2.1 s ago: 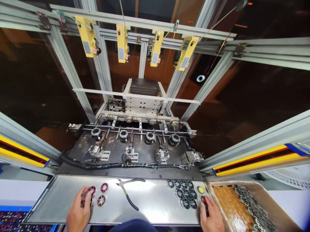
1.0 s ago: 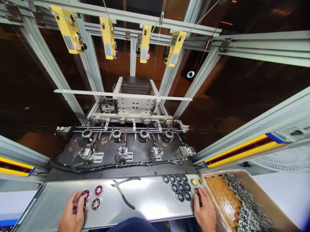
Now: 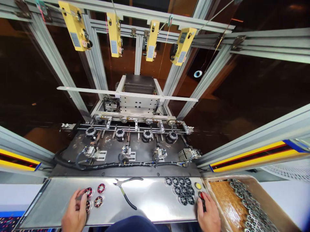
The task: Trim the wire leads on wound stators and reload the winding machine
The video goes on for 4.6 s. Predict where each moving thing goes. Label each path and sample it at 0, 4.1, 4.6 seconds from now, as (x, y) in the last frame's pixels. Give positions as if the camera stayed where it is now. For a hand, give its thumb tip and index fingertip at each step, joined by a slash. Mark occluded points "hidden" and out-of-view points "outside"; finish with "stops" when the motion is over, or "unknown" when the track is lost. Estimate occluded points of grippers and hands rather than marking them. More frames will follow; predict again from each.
left hand: (86, 195)/(81, 189) (47, 189)/(45, 189) (90, 141)/(92, 133)
right hand: (198, 201)/(201, 193) (93, 137)/(95, 138) (93, 128)/(96, 130)

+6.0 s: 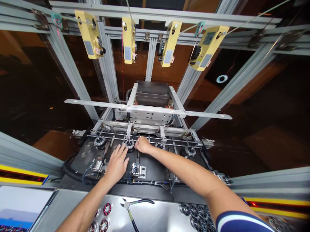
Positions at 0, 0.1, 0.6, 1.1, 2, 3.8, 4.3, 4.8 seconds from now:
left hand: (126, 157)/(128, 148) (128, 157)/(129, 147) (126, 156)/(131, 145) (131, 153)/(130, 142) (161, 158)/(163, 147) (186, 162)/(197, 148) (186, 162)/(197, 148) (184, 159)/(197, 148)
right hand: (133, 145)/(136, 146) (132, 145)/(135, 145) (130, 138)/(133, 141) (169, 143)/(171, 148) (163, 141)/(165, 142) unknown

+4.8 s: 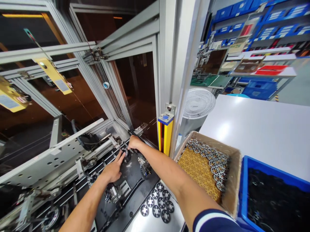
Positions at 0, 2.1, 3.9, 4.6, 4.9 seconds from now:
left hand: (118, 174)/(124, 153) outside outside outside outside
right hand: (125, 144)/(128, 143) (190, 228)/(186, 208) (190, 224)/(186, 211) (192, 231)/(188, 211) (191, 231)/(187, 209)

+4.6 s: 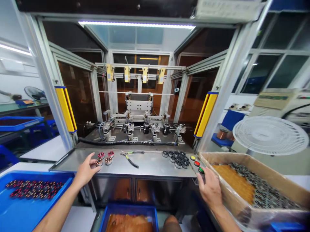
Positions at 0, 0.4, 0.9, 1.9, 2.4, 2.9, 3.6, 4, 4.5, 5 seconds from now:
copper-wound stator: (98, 163) (95, 161) (99, 202) (131, 221) (133, 219) (131, 222) (130, 223) (132, 226) (133, 231) outside
left hand: (101, 166)/(95, 154) (99, 161)/(89, 151) (99, 209)/(86, 187) (127, 228)/(118, 198) (129, 223)/(122, 199) (132, 228)/(121, 197) (130, 227)/(125, 203) outside/(130, 214) outside/(129, 217) outside/(135, 226)
right hand: (198, 175)/(201, 167) (197, 176)/(200, 169) (173, 183)/(170, 179) outside (141, 215)/(142, 227) outside (142, 213)/(145, 225) (145, 217)/(146, 218) (137, 227)/outside outside

